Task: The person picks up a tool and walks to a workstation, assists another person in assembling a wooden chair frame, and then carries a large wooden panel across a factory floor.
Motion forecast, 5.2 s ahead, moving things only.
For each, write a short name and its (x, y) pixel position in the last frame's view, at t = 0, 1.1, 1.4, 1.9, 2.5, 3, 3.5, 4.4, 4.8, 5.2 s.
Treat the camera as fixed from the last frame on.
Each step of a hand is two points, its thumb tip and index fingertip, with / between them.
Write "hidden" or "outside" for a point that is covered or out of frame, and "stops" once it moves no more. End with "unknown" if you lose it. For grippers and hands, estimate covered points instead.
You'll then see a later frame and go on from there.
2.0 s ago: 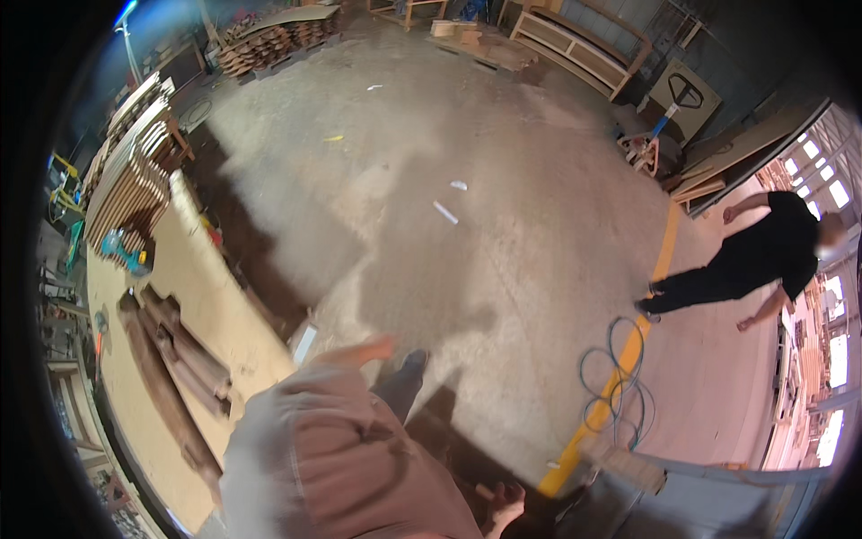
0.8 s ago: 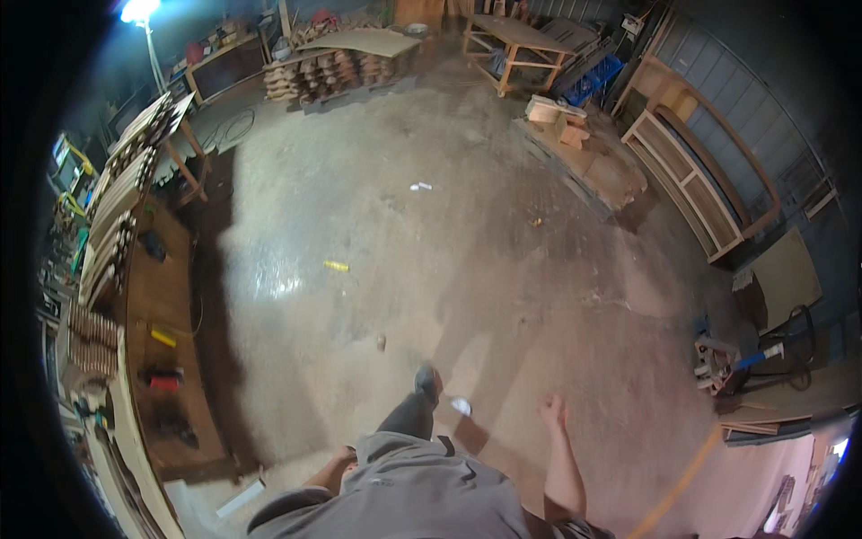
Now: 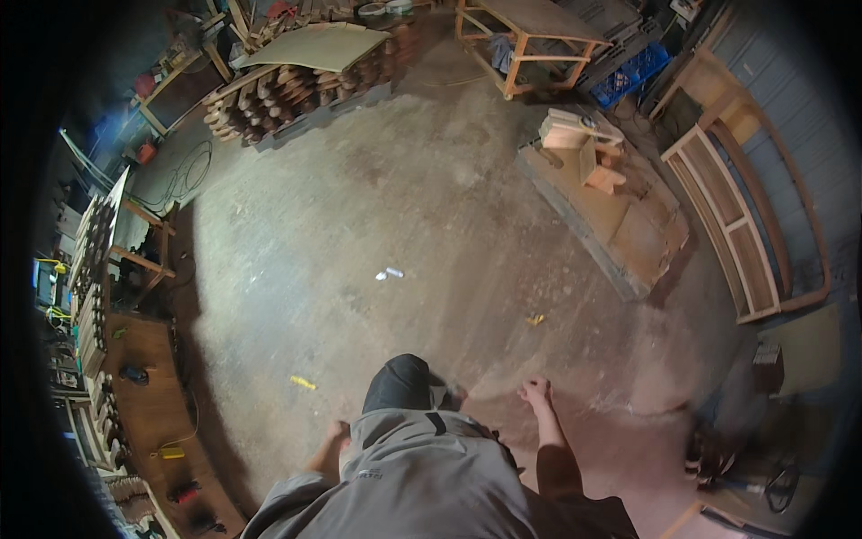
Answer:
large wooden rolling table: (536, 19) (536, 19) (536, 19) (524, 20) (517, 21) (489, 24) (477, 44) (451, 82) (442, 106) (393, 124)
left hand: (351, 428)/(350, 434) (496, 63)/(496, 67) (525, 48)/(525, 52) (527, 40)/(529, 47) (480, 27)/(479, 36) (421, 34)/(419, 42) (393, 57)/(394, 65) (345, 106)/(343, 115) (320, 149)/(320, 156) (272, 188)/(274, 195)
right hand: (524, 384)/(525, 382) (541, 148)/(541, 149) (550, 85)/(549, 89) (575, 45)/(571, 48) (572, 49)/(570, 50) (522, 52)/(523, 56) (506, 76)/(508, 83) (475, 142)/(473, 146) (453, 197)/(453, 200) (410, 280)/(430, 309)

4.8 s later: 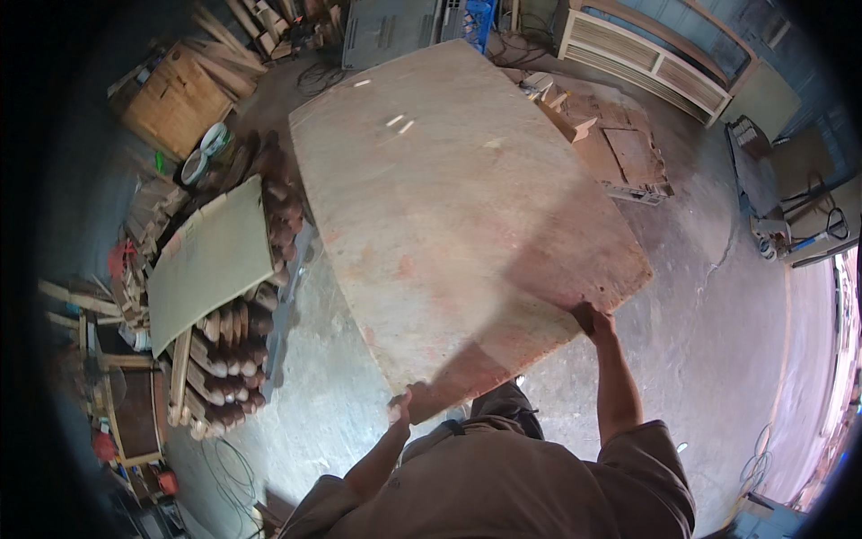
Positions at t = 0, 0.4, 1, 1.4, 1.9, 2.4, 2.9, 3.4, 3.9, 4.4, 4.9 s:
large wooden rolling table: (458, 222) (481, 320) (566, 387) (567, 401) (655, 403) (732, 381) (784, 371) (817, 371) (826, 379) (829, 388) (824, 391)
left hand: (406, 390)/(406, 391) (445, 475)/(448, 473) (435, 509)/(434, 502) (396, 462)/(395, 452) (503, 327)/(489, 307) (662, 281)/(653, 260) (739, 294)/(738, 277) (785, 337)/(793, 328) (807, 354)/(812, 348) (819, 376)/(822, 373) (824, 383)/(826, 380)
right hand: (587, 303)/(585, 304) (636, 389)/(661, 386) (667, 423)/(675, 426) (629, 501)/(629, 507) (584, 529)/(576, 534) (649, 492)/(638, 500) (723, 462)/(713, 467) (770, 444)/(763, 448) (789, 439)/(785, 442) (808, 432)/(810, 433) (829, 400)/(831, 397)

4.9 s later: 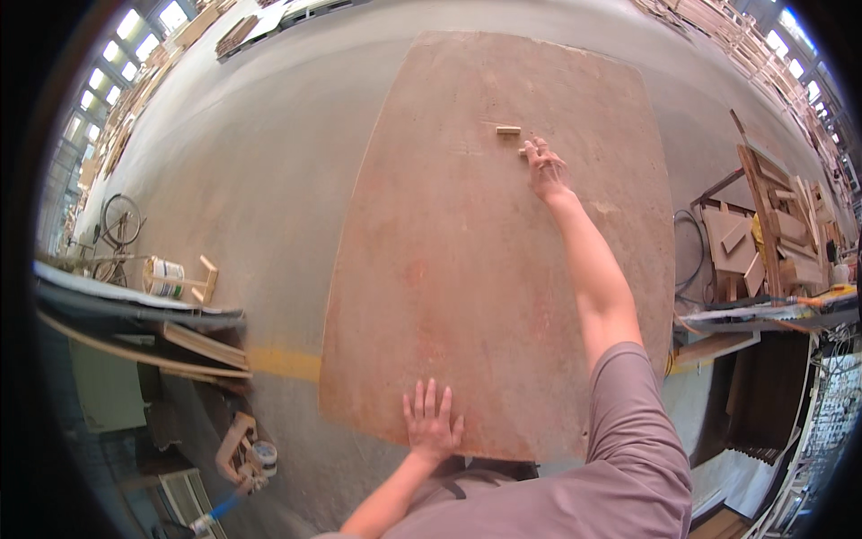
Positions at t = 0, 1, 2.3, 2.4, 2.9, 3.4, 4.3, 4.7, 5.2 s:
large wooden rolling table: (498, 243) (583, 46) (671, 25) (679, 27) (715, 42) (741, 61) (785, 100) (796, 117) (807, 130)
left hand: (461, 419)/(447, 390) (508, 89)/(506, 70) (618, 12)/(614, 4) (631, 14)/(628, 7) (674, 26)/(682, 26) (711, 48)/(718, 49) (763, 80)/(765, 81) (779, 100)/(780, 101) (792, 115)/(793, 115)
right hand: (538, 164)/(528, 147) (665, 152)/(668, 150) (684, 67)/(684, 79) (691, 67)/(692, 77) (724, 77)/(723, 82) (739, 83)/(748, 86) (781, 116)/(787, 122) (795, 132)/(800, 138) (806, 146)/(810, 150)

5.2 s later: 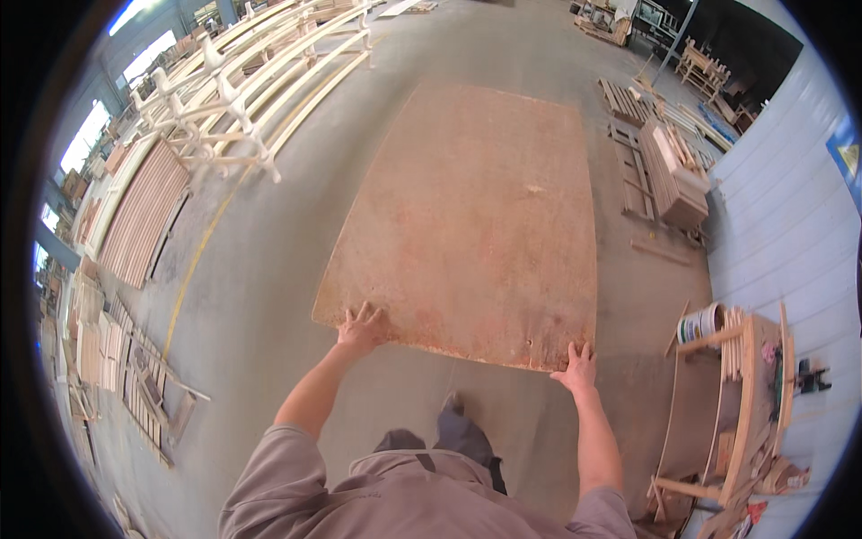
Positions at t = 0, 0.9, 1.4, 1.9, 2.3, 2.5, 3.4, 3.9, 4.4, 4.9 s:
large wooden rolling table: (474, 222) (507, 53) (510, 26) (514, 13) (516, 4) (517, 1) outside outside outside outside
left hand: (385, 341)/(384, 309) (463, 96)/(465, 86) (479, 50)/(485, 44) (492, 27)/(496, 24) (499, 14)/(501, 13) (502, 11)/(504, 9) outside outside outside outside
right hand: (553, 376)/(574, 342) (554, 108)/(565, 103) (542, 62)/(547, 57) (539, 38)/(545, 36) (537, 24)/(541, 23) (538, 21)/(542, 19) (539, 7)/(540, 6) (540, 2)/(541, 2) outside outside

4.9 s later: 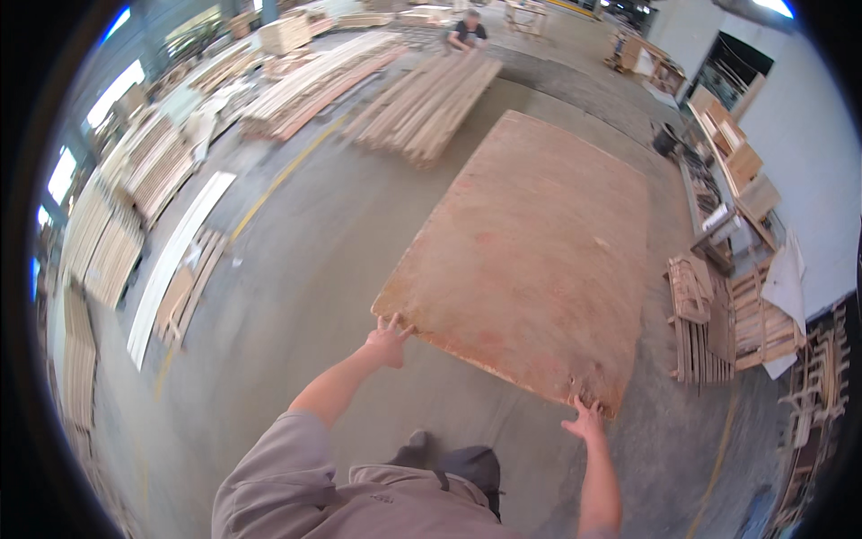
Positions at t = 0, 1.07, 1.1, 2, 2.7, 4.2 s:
large wooden rolling table: (532, 256) (568, 95) (571, 93) (569, 56) (567, 46) (563, 34)
left hand: (393, 361)/(412, 325) (526, 117)/(527, 105) (526, 113)/(525, 100) (544, 63)/(537, 57) (549, 52)/(542, 46) (549, 37)/(542, 33)
right hand: (563, 424)/(579, 395) (612, 156)/(615, 149) (612, 153)/(614, 146) (602, 91)/(604, 86) (598, 73)/(598, 68) (590, 57)/(590, 54)

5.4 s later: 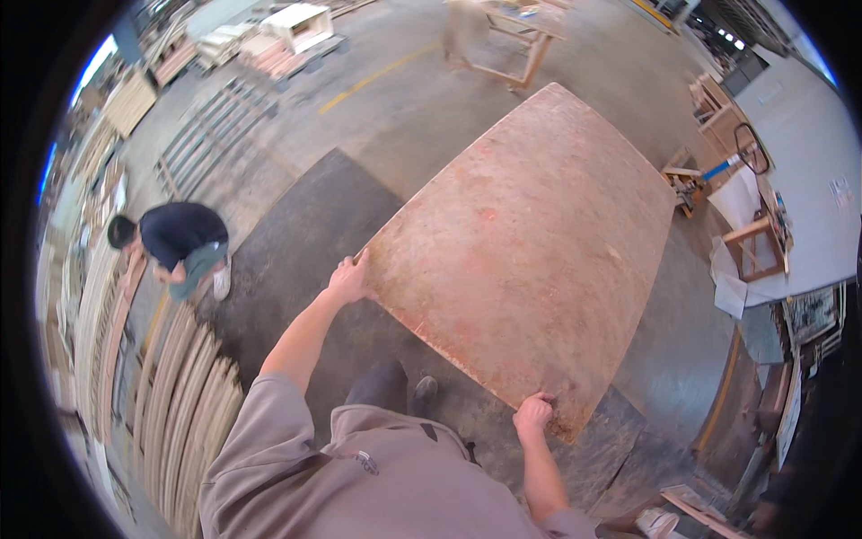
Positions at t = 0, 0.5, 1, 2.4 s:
large wooden rolling table: (525, 256) (535, 238) (572, 182) (643, 63)
left hand: (372, 300)/(365, 248) (389, 280)/(384, 233) (449, 205)/(440, 171) (599, 67)/(586, 52)
right hand: (525, 414)/(553, 398) (542, 384)/(561, 374) (579, 302)/(595, 292) (665, 120)/(668, 116)

